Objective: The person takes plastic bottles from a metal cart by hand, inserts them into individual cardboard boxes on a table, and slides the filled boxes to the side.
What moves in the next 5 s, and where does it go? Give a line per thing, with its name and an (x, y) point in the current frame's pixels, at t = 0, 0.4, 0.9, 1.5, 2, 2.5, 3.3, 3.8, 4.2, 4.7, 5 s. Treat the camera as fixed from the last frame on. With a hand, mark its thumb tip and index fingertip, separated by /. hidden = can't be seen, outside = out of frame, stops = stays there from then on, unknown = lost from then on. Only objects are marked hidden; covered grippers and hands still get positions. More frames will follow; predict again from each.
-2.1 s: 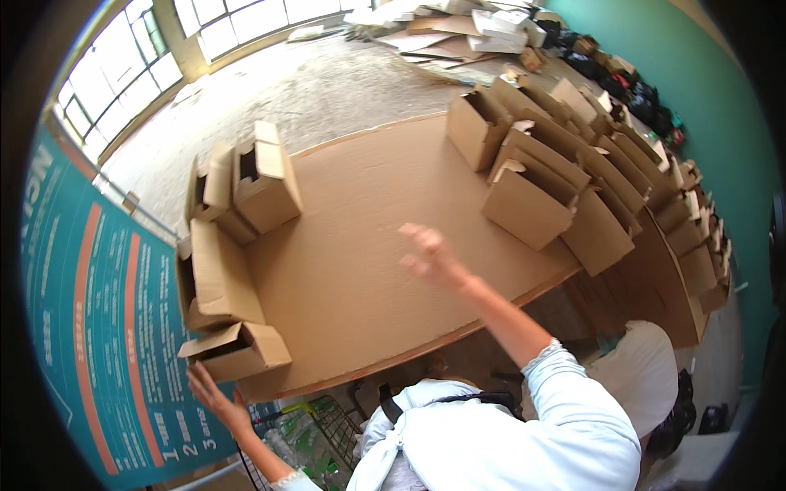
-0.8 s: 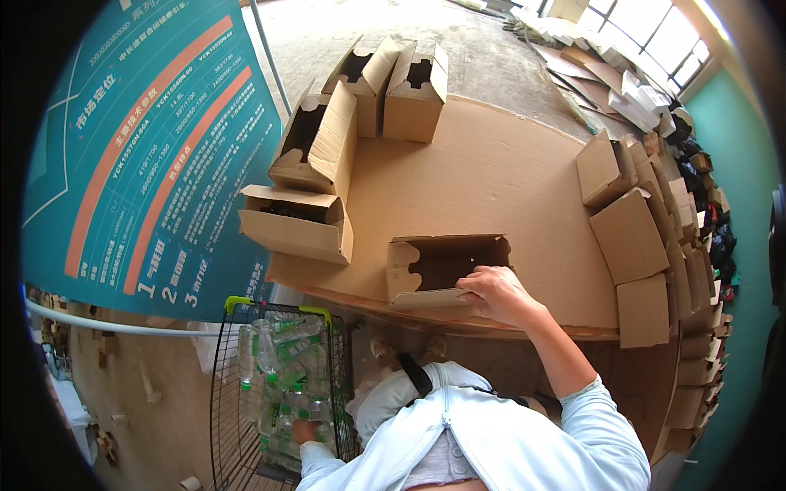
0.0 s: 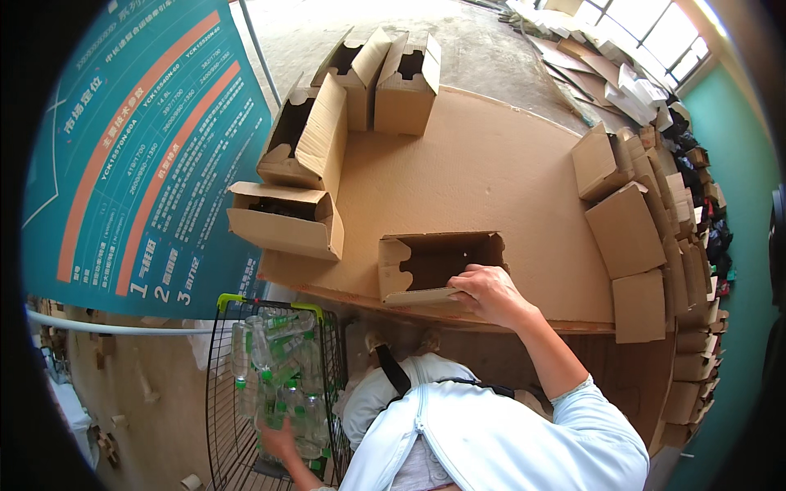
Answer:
small brown cardboard box: (440, 269) (442, 267) (454, 266) (447, 264) (441, 264) (439, 262) (370, 148) (364, 145) stops
large brown cardboard box: (628, 230) (628, 230) (628, 230) (628, 230) (628, 230) (628, 230) (628, 230) (628, 230) (621, 226) (459, 239) (434, 250)
clear plastic bottle with green cap: (285, 409) (326, 289) (458, 260) (460, 264) hidden hidden hidden hidden hidden hidden hidden
left hand: (285, 419)/(255, 419) (252, 343)/(233, 296) (449, 262)/(424, 243) (404, 283)/(389, 252) (408, 270)/(401, 219) (411, 292)/(435, 238) (382, 192)/(370, 164) (357, 170)/(351, 144) (370, 202)/(364, 172) (256, 380)/(247, 376) (316, 412)/(296, 410)
right hand: (454, 297)/(459, 291) (466, 291)/(469, 286) (469, 301)/(468, 298) (497, 283)/(511, 255) (473, 261)/(485, 219) (477, 295)/(462, 246) (396, 204)/(373, 170) (597, 234)/(622, 207) (616, 232)/(621, 227) (493, 293)/(490, 285) (469, 298)/(471, 291)

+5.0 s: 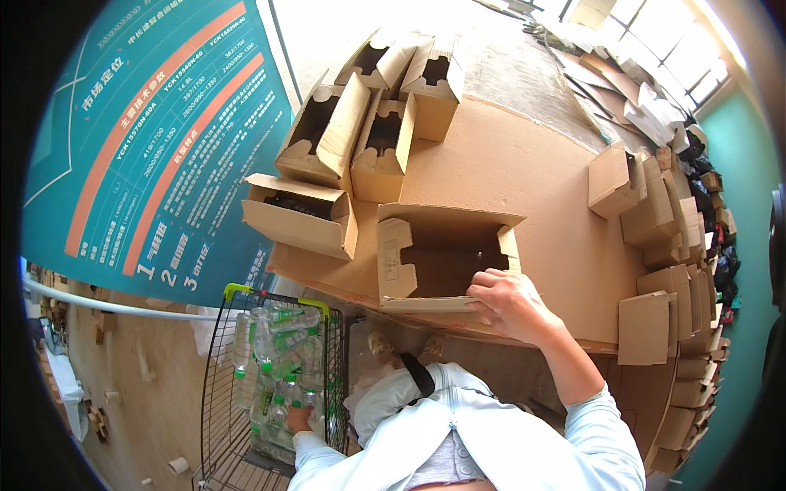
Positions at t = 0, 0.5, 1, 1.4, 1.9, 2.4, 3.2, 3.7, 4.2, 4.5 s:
clear plastic bottle with green cap: hidden (291, 402) (250, 373) (384, 258) (449, 249) (450, 255) (450, 266) (450, 266) (450, 266) hidden
clear plastic bottle with green cap: hidden hidden hidden hidden hidden hidden hidden (294, 359) (259, 278) (471, 231)
left hand: (312, 407)/(293, 404) (307, 412)/(296, 407) (238, 389)/(225, 393) (274, 285)/(274, 266) (433, 250)/(420, 239) (456, 255)/(464, 235) (327, 372)/(303, 358) (319, 375)/(297, 368) (301, 330)/(258, 227) (467, 275)/(470, 213)
right hand: (478, 308)/(480, 302) (478, 305)/(482, 304) (472, 312)/(473, 305) (489, 305)/(487, 289) (486, 310)/(488, 307) (492, 302)/(499, 299) (501, 305)/(501, 299) (490, 308)/(493, 304) (482, 309)/(485, 306) (489, 308)/(494, 305)

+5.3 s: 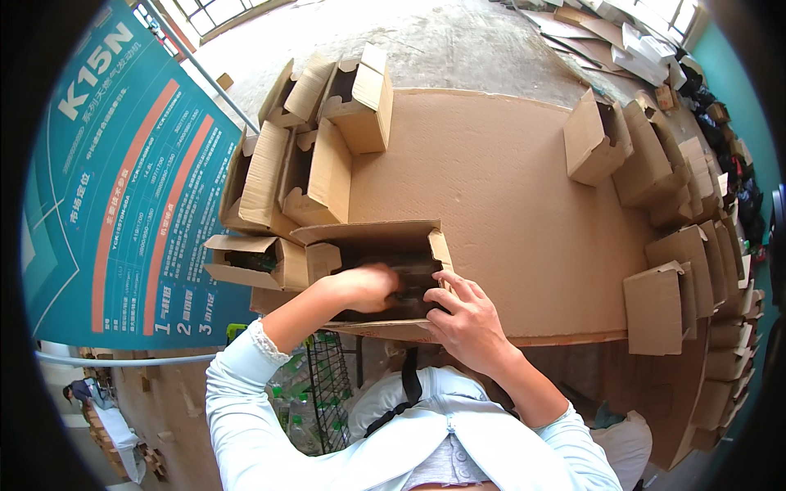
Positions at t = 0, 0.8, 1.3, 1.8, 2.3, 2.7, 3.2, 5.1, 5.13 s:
large brown cardboard box: (375, 275) (376, 280) (386, 279) (417, 239) (426, 102) (419, 83) (416, 91) stops
small brown cardboard box: (597, 139) (597, 139) (597, 139) (597, 139) (597, 139) (597, 139) (583, 141) (399, 312) (398, 310)
left hand: (397, 307)/(393, 295) (339, 290)/(304, 230) (341, 328)/(361, 265) (414, 309)/(407, 257) (442, 129)/(415, 107) (441, 102)/(411, 82) (319, 288)/(312, 276) (319, 380)/(300, 369) (316, 382)/(297, 372)
right hand: (429, 325)/(427, 312) (427, 285)/(424, 257) (439, 321)/(437, 269) (480, 228)/(456, 187) (541, 228)/(536, 189) (593, 191)/(606, 153) (578, 156)/(583, 158) (454, 346)/(461, 344) (453, 346)/(461, 343)

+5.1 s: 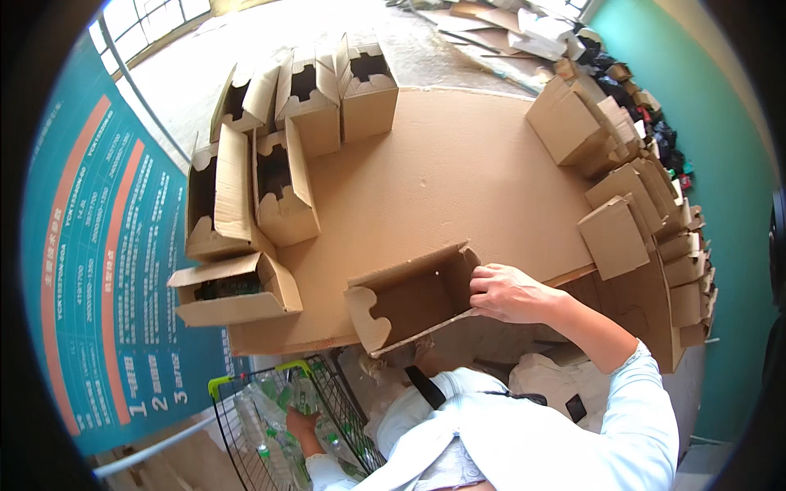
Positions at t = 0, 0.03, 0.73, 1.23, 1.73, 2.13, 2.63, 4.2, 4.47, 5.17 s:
small brown cardboard box: (414, 298) (413, 297) (443, 288) (435, 281) (438, 284) (431, 289) (410, 278) (333, 241) stops
small brown cardboard box: (615, 237) (615, 237) (615, 237) (615, 237) (615, 237) (615, 237) (615, 237) (594, 221) (514, 222) (452, 252)
clear plastic bottle with green cap: (298, 396) (298, 397) (439, 261) (438, 288) hidden hidden hidden hidden hidden hidden
left hand: (317, 414)/(293, 409) (316, 417)/(291, 413) (458, 304)/(431, 253) (420, 296)/(419, 272) (407, 302)/(374, 266) (417, 324)/(411, 273) (386, 305)/(385, 257) (484, 301)/(486, 287) (465, 315)/(462, 301) (311, 419)/(300, 418)
right hand: (477, 312)/(483, 308) (476, 312)/(482, 307) (483, 305)/(490, 299) (484, 302)/(480, 290) (469, 275)/(476, 238) (472, 315)/(447, 268) (446, 291)/(426, 254) (589, 240)/(585, 232) (525, 253)/(526, 247) (492, 277)/(484, 258)

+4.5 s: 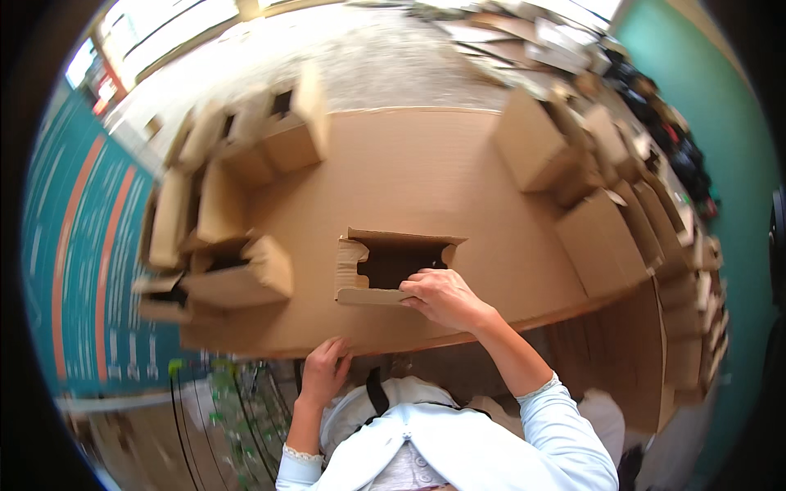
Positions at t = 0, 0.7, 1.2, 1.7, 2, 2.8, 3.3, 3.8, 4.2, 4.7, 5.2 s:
small brown cardboard box: (395, 268) (304, 302) (332, 296) (326, 294) (347, 306) (329, 310) (315, 319) (326, 317) (337, 240) (268, 192) (266, 183)
clear plastic bottle with green cap: hidden hidden (246, 401) (151, 411) (253, 310) (350, 313) hidden hidden hidden hidden hidden
left hand: (348, 355)/(346, 341) (262, 416)/(255, 414) (257, 396)/(258, 397) (161, 410)/(145, 398) (294, 345)/(266, 284) (330, 322)/(333, 295) (306, 326)/(277, 281) (317, 328)/(308, 297) (298, 351)/(287, 324) (222, 403)/(212, 395) (257, 361)/(253, 348)
right hand: (410, 303)/(414, 296) (360, 325)/(351, 305) (399, 321)/(399, 316) (388, 321)/(392, 319) (396, 339)/(396, 336) (383, 338)/(376, 318) (370, 303)/(365, 255) (389, 339)/(359, 290) (384, 264)/(366, 213) (308, 200)/(287, 161) (380, 178)/(376, 141)

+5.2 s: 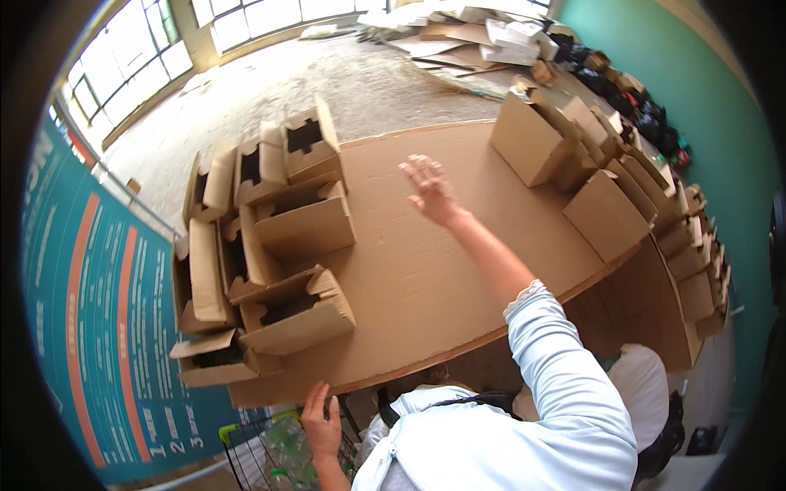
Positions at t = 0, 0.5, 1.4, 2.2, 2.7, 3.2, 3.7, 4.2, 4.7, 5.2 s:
large brown cardboard box: (532, 136) (529, 141) (422, 285) (428, 302) (427, 301) (422, 300) (431, 299) (436, 306) (418, 294) (424, 289)
clear plastic bottle with green cap: hidden hidden hidden hidden (312, 442) (284, 478) (358, 310) (427, 296) (427, 305) hidden
left hand: (333, 401)/(324, 389) (318, 428)/(313, 423) (298, 470)/(298, 467) (349, 433)/(327, 426) (338, 435)/(324, 434) (278, 472)/(269, 472) (407, 345)/(350, 285) (414, 312)/(416, 301) (277, 411)/(282, 408) (291, 435)/(283, 427)
right hand: (410, 200)/(403, 165) (532, 146)/(540, 123) (493, 302)/(487, 297) (505, 317)/(500, 310) (502, 322)/(495, 316) (486, 321)/(478, 307) (481, 325)/(483, 312) (487, 331)/(490, 328) (493, 309)/(493, 304) (501, 300)/(501, 290)

